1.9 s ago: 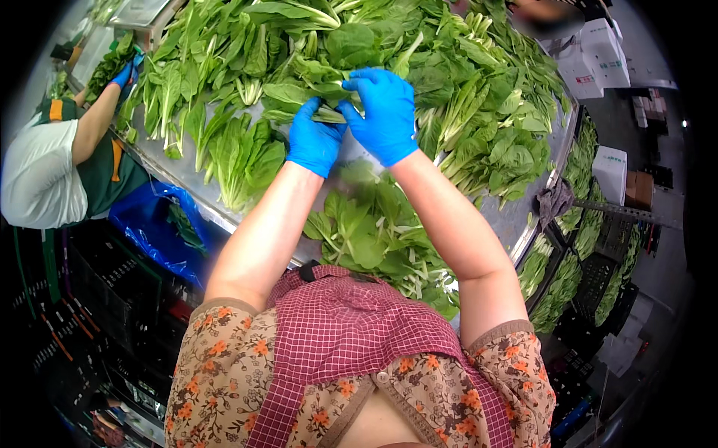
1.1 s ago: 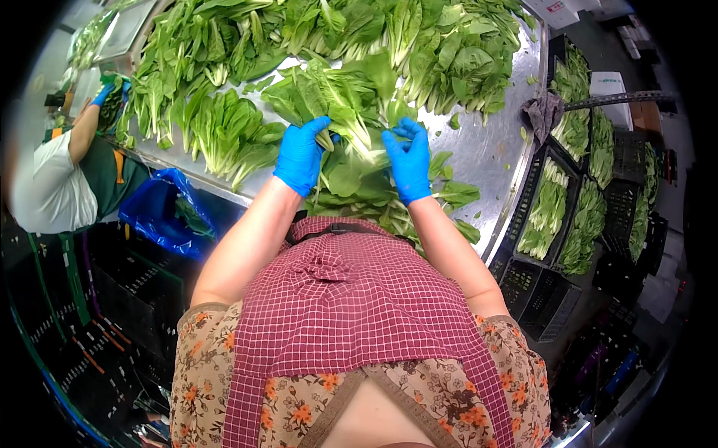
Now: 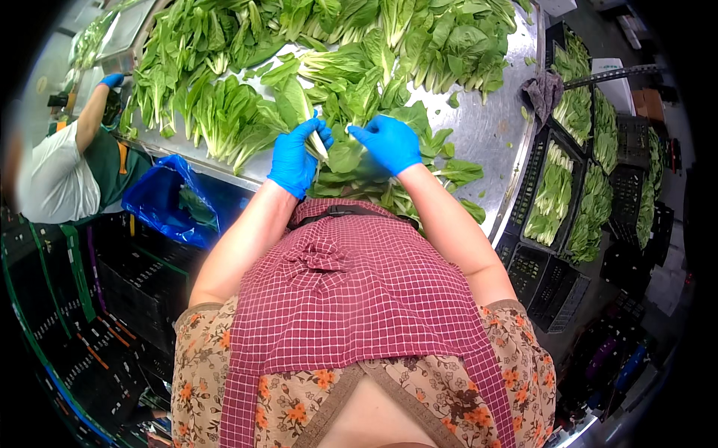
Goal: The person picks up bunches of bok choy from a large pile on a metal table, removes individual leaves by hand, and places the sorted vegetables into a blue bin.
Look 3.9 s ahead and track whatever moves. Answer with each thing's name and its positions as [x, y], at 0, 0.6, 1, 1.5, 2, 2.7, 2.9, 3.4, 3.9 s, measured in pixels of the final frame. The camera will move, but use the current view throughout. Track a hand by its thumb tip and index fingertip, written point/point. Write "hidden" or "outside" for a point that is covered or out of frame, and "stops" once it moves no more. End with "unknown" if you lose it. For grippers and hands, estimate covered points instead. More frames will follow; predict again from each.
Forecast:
bundle of bok choy stalks: [294, 110] [325, 116] [287, 107] [300, 102] [300, 109] [331, 102] [323, 98] [313, 98] [302, 103]
left hand: [313, 120]/[319, 119] [346, 122]/[347, 117] [302, 110]/[310, 105] [320, 109]/[325, 109] [314, 115]/[324, 113] [352, 105]/[347, 93] [339, 105]/[338, 100] [319, 111]/[328, 105] [317, 117]/[322, 111]
right hand: [353, 133]/[373, 137] [355, 143]/[363, 148] [388, 116]/[393, 115] [403, 104]/[407, 95] [391, 97]/[397, 97] [361, 130]/[366, 118] [358, 135]/[358, 122] [357, 132]/[349, 127] [357, 135]/[359, 134]

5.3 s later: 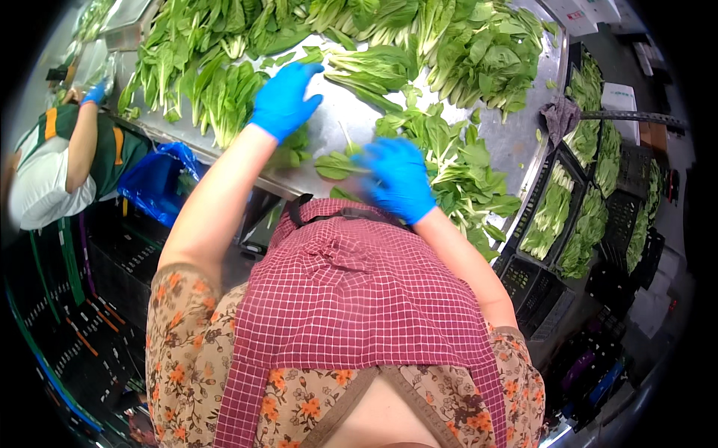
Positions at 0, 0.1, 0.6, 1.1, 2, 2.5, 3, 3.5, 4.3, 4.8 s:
bunch of bok choy: [365, 69] [372, 68] [366, 75] [389, 99] [368, 108] [311, 103] [328, 104] [330, 105] [317, 112] [334, 111]
left hand: [317, 95]/[321, 66] [341, 87]/[349, 52] [361, 103]/[346, 92] [352, 119]/[328, 104] [371, 141]/[372, 131] [327, 114]/[328, 112] [346, 120]/[350, 117] [345, 121]/[348, 118] [339, 128]/[343, 124] [355, 135]/[353, 127]
right hand: [366, 181]/[362, 159] [343, 185]/[334, 171] [390, 152]/[393, 134] [406, 133]/[407, 132] [365, 166]/[381, 131] [384, 166]/[390, 142] [367, 135]/[377, 128] [356, 157]/[362, 146] [360, 143]/[372, 142] [358, 153]/[370, 148]

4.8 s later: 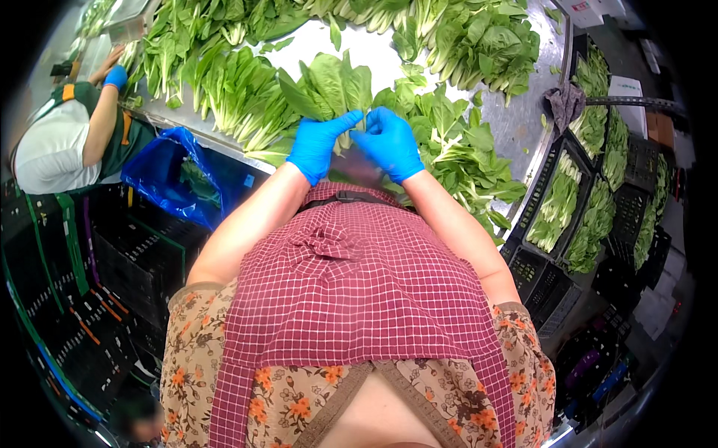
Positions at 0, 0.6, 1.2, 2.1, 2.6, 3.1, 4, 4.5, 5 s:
bunch of bok choy: [331, 92] [256, 79] [264, 107] stops
small bunch of bok choy: hidden hidden outside outside [376, 79] [351, 95] [346, 88] [351, 87] [353, 90]
left hand: [352, 115]/[350, 107] [280, 98]/[273, 85] [267, 154]/[251, 107] [261, 152]/[249, 108] [281, 145]/[277, 109] [354, 120]/[356, 109] [341, 105]/[328, 88] [346, 106]/[349, 106] [360, 114]/[356, 106]
right hand: [356, 134]/[369, 129] [383, 143]/[397, 129] [354, 87]/[360, 77] [326, 25]/[337, 25] [393, 106]/[398, 105] [357, 158]/[362, 159] [349, 140]/[363, 142] [350, 126]/[355, 125] [355, 131]/[364, 131]

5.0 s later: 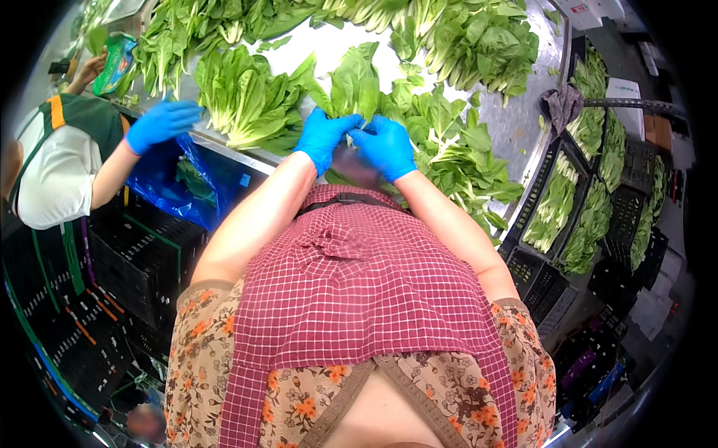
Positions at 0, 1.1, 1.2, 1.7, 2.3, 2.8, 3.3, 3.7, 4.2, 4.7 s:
small bunch of bok choy: [350, 90] [332, 84] [314, 77] [342, 83] [345, 75] [320, 80] [323, 81] [312, 78] [255, 87] [248, 89]
left hand: [357, 113]/[353, 106] [346, 102]/[355, 99] [329, 92]/[340, 86] [353, 101]/[354, 107] [361, 96]/[357, 88] [342, 93]/[345, 84] [339, 101]/[352, 91] [327, 97]/[330, 85] [254, 97]/[221, 79] [347, 24]/[324, 3]
right hand: [352, 131]/[361, 131] [374, 120]/[376, 123] [377, 120]/[378, 123] [360, 118]/[357, 117] [363, 127]/[376, 113] [358, 134]/[363, 121] [346, 144]/[359, 140] [346, 161]/[350, 162] [342, 157]/[343, 149] [377, 41]/[400, 36]

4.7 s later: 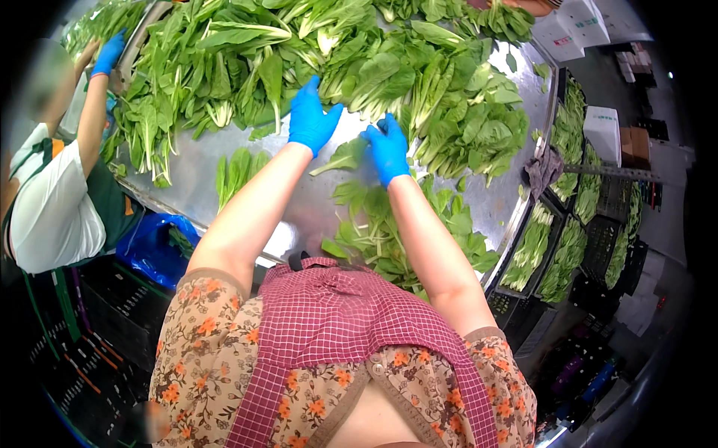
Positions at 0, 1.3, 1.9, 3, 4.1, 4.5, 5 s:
leafy bunch of bok choy: [368, 83] [364, 170] [366, 155] [406, 247] [406, 247] [406, 247] [363, 198]
large bundle of bok choy stalks: hidden [320, 214] [308, 208] [295, 194] [322, 180] [302, 173] [277, 185]
left hand: [340, 106]/[316, 79] [368, 228]/[373, 219] [341, 216]/[349, 208] [325, 206]/[336, 194] [360, 206]/[359, 189] [335, 200]/[342, 186] [305, 208]/[314, 189]
right hand: [369, 126]/[390, 113] [363, 249]/[367, 230] [383, 185]/[395, 178] [392, 207]/[378, 206] [386, 218]/[383, 214] [350, 220]/[348, 196] [365, 209]/[365, 197]

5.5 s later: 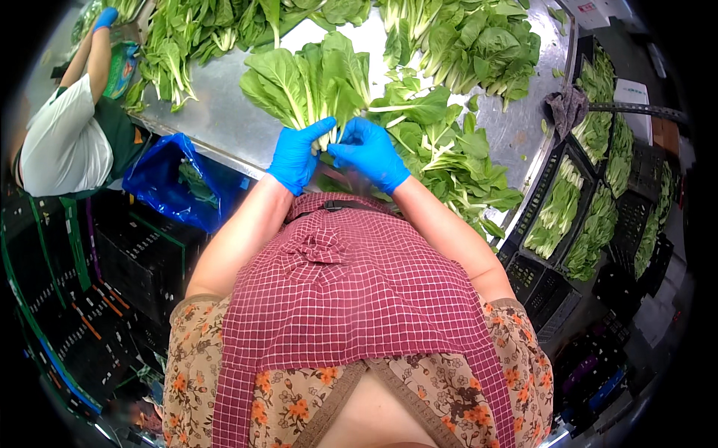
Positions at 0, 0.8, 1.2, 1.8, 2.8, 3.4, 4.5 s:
leafy bunch of bok choy: [346, 69] [335, 78] [332, 79] [332, 79] [332, 79] [332, 79] [281, 103]
large bundle of bok choy stalks: [294, 90] [257, 89] [254, 88] [255, 87] [273, 92] [228, 83] [213, 93]
left hand: [328, 123]/[325, 106] [288, 106]/[291, 101] [295, 107]/[294, 98] [290, 105]/[295, 97] [311, 113]/[314, 115] [265, 111]/[260, 102] [319, 125]/[330, 121]
right hand: [333, 148]/[337, 139] [365, 107]/[377, 96] [395, 93]/[396, 81] [369, 111]/[377, 101] [334, 128]/[340, 111] [372, 116]/[372, 91] [325, 149]/[322, 141]

